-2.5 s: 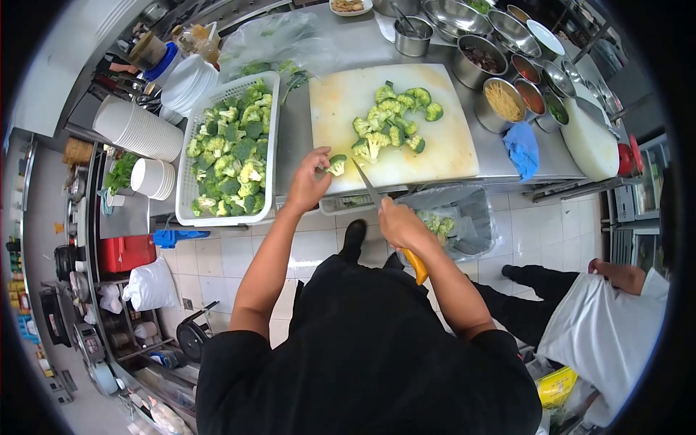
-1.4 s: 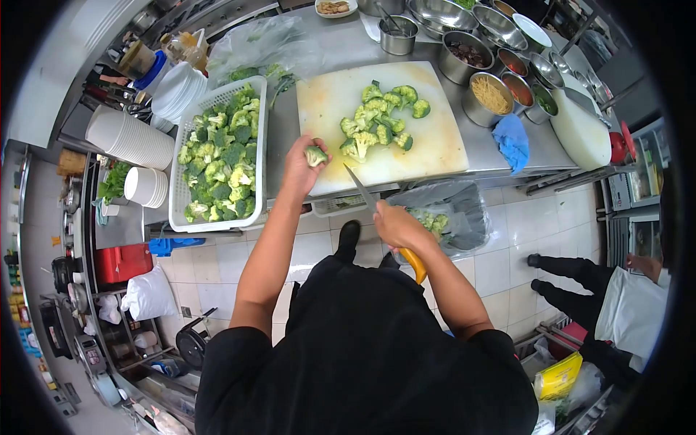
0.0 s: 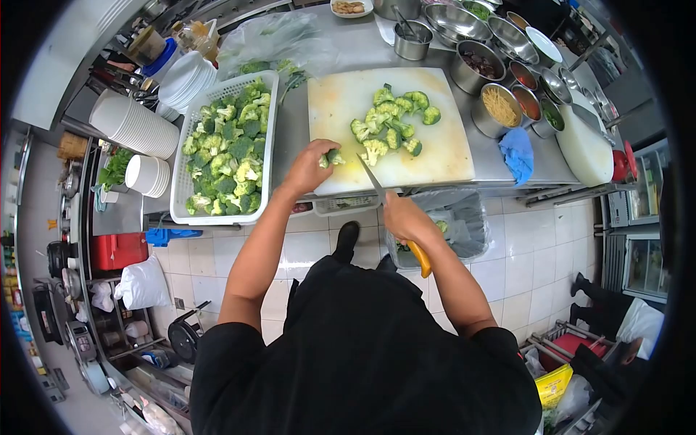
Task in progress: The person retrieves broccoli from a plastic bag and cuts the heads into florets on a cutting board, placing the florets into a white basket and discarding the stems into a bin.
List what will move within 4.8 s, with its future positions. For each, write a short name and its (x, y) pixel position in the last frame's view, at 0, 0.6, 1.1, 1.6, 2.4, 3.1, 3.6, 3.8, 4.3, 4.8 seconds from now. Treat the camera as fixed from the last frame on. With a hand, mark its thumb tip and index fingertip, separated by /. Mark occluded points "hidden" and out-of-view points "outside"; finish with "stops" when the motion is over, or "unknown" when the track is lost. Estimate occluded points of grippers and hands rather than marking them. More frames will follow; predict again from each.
knife with yellow handle: (389, 207) (382, 212) (385, 212) (381, 210) (399, 218) (378, 218) (382, 208) (384, 209) (384, 212) (390, 207)
broccoli floret: (332, 159) (332, 170) (304, 153) hidden hidden hidden hidden hidden hidden hidden
broccoli floret: (374, 150) (374, 150) (374, 150) (374, 150) (344, 164) (341, 165) (338, 161) (335, 163) (333, 158) (325, 135)
left hand: (335, 160)/(339, 145) (338, 168)/(339, 158) (312, 152)/(304, 140) (241, 89)/(225, 73) (336, 177)/(335, 160) (342, 176)/(340, 148) (334, 172)/(343, 148) (330, 167)/(338, 148) (342, 151)/(326, 162) (321, 118)/(333, 123)
right hand: (392, 211)/(392, 209) (389, 216)/(387, 211) (380, 211)/(387, 211) (373, 201)/(378, 210) (395, 209)/(398, 216) (375, 212)/(376, 211) (383, 209)/(384, 203) (386, 213)/(386, 208) (388, 215)/(388, 211) (389, 207)/(391, 206)

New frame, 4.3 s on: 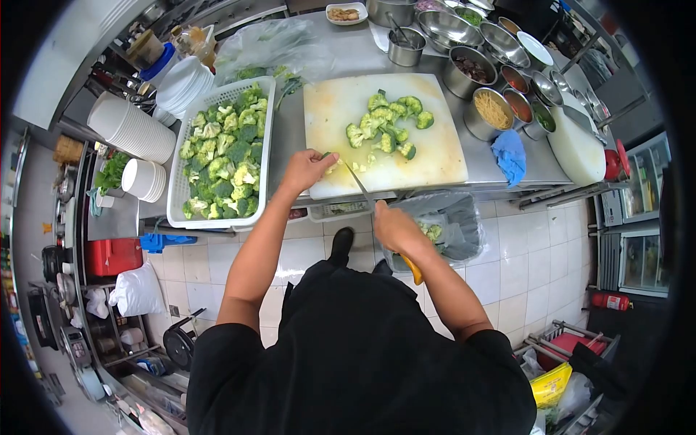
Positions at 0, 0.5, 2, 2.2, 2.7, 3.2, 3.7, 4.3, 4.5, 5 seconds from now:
knife with yellow handle: (380, 214) (385, 209) (382, 201) (380, 201) (380, 202) (380, 209) (391, 209) (383, 205) (382, 206) (399, 213)
broccoli floret: (328, 162) (321, 139) hidden hidden hidden hidden hidden hidden hidden hidden
broccoli floret: (355, 135) (355, 135) (343, 156) (341, 157) (336, 162) (338, 163) (338, 160) (312, 163) hidden hidden
left hand: (338, 155)/(322, 166) (317, 123)/(329, 127) (347, 163)/(347, 142) (346, 164)/(344, 143) (343, 168)/(337, 145) (343, 170)/(336, 149) (353, 149)/(338, 152) (321, 147)/(317, 156) (242, 157)/(225, 141) (230, 168)/(202, 136)
right hand: (383, 217)/(383, 213) (385, 209)/(386, 209) (384, 204)/(384, 198) (380, 206)/(382, 200) (378, 195)/(383, 195) (375, 200)/(378, 206) (390, 201)/(395, 206) (376, 200)/(380, 203) (372, 200)/(379, 206) (394, 201)/(395, 212)

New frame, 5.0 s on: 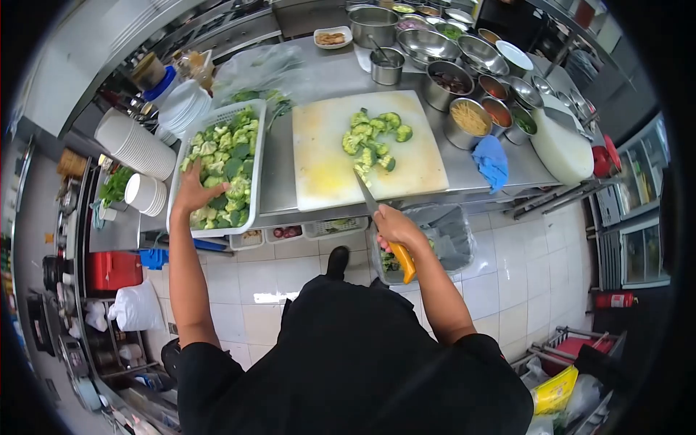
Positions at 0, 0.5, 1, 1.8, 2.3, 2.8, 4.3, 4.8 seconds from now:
knife with yellow handle: (381, 221) (383, 226) (380, 226) (369, 226) (380, 221) (370, 230) (381, 220) (382, 228)
broccoli floret: (369, 157) (370, 152) (336, 176) hidden hidden hidden hidden hidden
broccoli floret: (386, 163) (386, 163) (386, 163) (386, 163) (336, 160) (326, 182) hidden hidden
broccoli floret: (351, 144) (351, 144) (351, 144) (351, 144) (351, 144) (351, 144) (349, 142) (344, 173)
left hand: (224, 182)/(200, 153) (361, 161)/(373, 154) (341, 176)/(330, 168) (373, 157)/(383, 150) (345, 163)/(346, 150) (332, 183)/(325, 174) (347, 147)/(339, 135) (344, 184)/(339, 167)
right hand: (375, 210)/(377, 220) (379, 217)/(383, 229) (378, 219)/(383, 226) (365, 222)/(367, 222) (380, 220)/(383, 223) (367, 222)/(371, 229) (377, 215)/(381, 222) (379, 222)/(384, 231)

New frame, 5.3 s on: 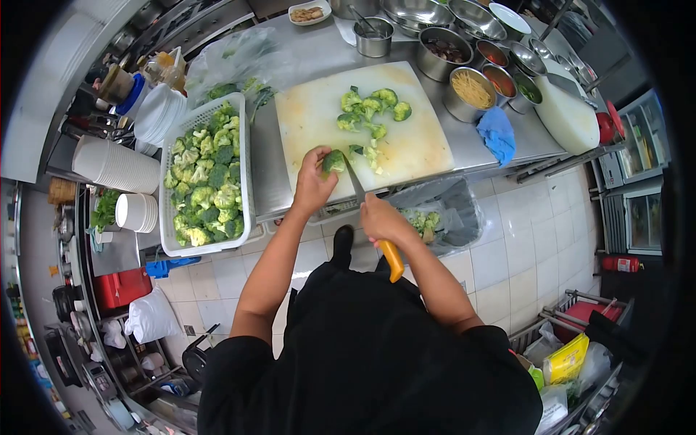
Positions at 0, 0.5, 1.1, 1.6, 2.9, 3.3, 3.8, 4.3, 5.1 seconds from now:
knife with yellow handle: (369, 211) (377, 216) (366, 208) (367, 201) (387, 199) (390, 217) (375, 214) (372, 206) (385, 203)
broccoli floret: (348, 122) (348, 122) (348, 122) (348, 122) (348, 122) (335, 150) (332, 162) (286, 157) hidden
left hand: (338, 167)/(331, 154) (321, 164)/(323, 153) (322, 162)/(325, 151) (333, 167)/(338, 145) (329, 122)/(323, 106) (334, 161)/(330, 143) (333, 171)/(329, 155) (285, 167)/(275, 146) (193, 97)/(184, 92)
right hand: (363, 205)/(368, 210) (374, 211)/(379, 214) (366, 214)/(367, 207) (365, 201)/(367, 195) (382, 191)/(388, 201) (384, 210)/(387, 214) (374, 213)/(374, 212) (365, 200)/(371, 206) (378, 193)/(383, 203)

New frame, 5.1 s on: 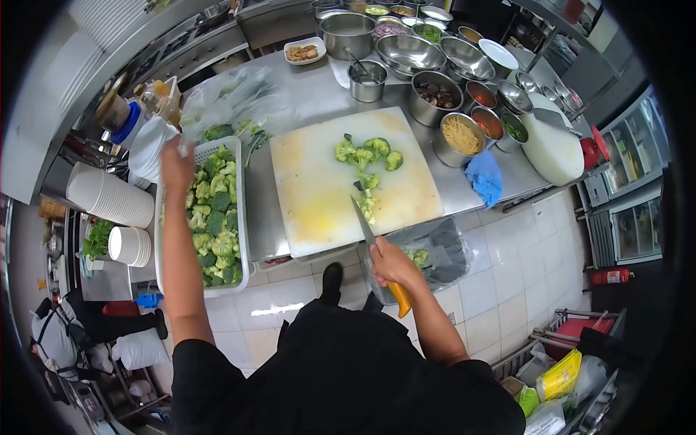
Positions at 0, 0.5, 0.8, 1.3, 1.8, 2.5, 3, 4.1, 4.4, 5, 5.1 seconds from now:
knife with yellow handle: (377, 252) (371, 263) (378, 265) (373, 263) (376, 266) (359, 267) (366, 273) (358, 265) (359, 267) (358, 260) (359, 260)
broccoli floret: (345, 151) (345, 155) (327, 202) (329, 212) (321, 213) (318, 218) (311, 216) (303, 212) (293, 229) hidden hidden
left hand: (191, 139)/(181, 133) (345, 158)/(337, 144) (326, 205)/(320, 188) (329, 216)/(331, 200) (319, 222)/(316, 206) (319, 225)/(315, 208) (312, 222)/(307, 205) (303, 215)/(298, 199) (283, 229)/(288, 212) (180, 187)/(165, 180) (220, 164)/(214, 154)
right hand: (371, 243)/(375, 251) (364, 258)/(371, 266) (373, 264)/(379, 265) (376, 267)/(375, 260) (370, 259)/(374, 261) (357, 266)/(357, 265) (370, 275)/(368, 271) (361, 270)/(360, 264) (352, 257)/(359, 267) (352, 252)/(356, 258) (352, 251)/(357, 258)

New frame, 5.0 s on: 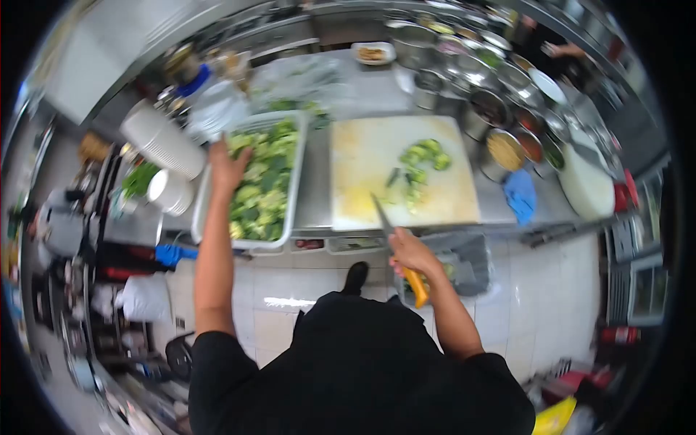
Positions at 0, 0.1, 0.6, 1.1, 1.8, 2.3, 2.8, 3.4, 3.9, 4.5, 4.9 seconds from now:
knife with yellow handle: (395, 244) (396, 243) (392, 237) (413, 252) (393, 241) (390, 247) (393, 251) (389, 250) (387, 245) (397, 254) (391, 246)
broccoli floret: (414, 154) (414, 154) (418, 150) (366, 188) (364, 195) (359, 197) (353, 190) (352, 194) (345, 185) (361, 193) (361, 193)
left hand: (245, 140)/(231, 130) (290, 126)/(284, 117) (413, 150)/(423, 140) (367, 194)/(364, 177) (366, 200)/(356, 189) (365, 199)/(349, 194) (349, 198)/(346, 184) (350, 200)/(352, 184) (335, 186)/(347, 177) (353, 200)/(359, 187) (351, 199)/(358, 187)
right hand: (391, 234)/(393, 242) (391, 233)/(394, 242) (388, 228)/(390, 235) (410, 248)/(415, 252) (391, 238)/(395, 234) (389, 245)/(389, 244) (390, 248)/(393, 252) (389, 248)/(390, 248) (384, 241)/(386, 243) (393, 248)/(397, 250) (392, 246)/(394, 242)

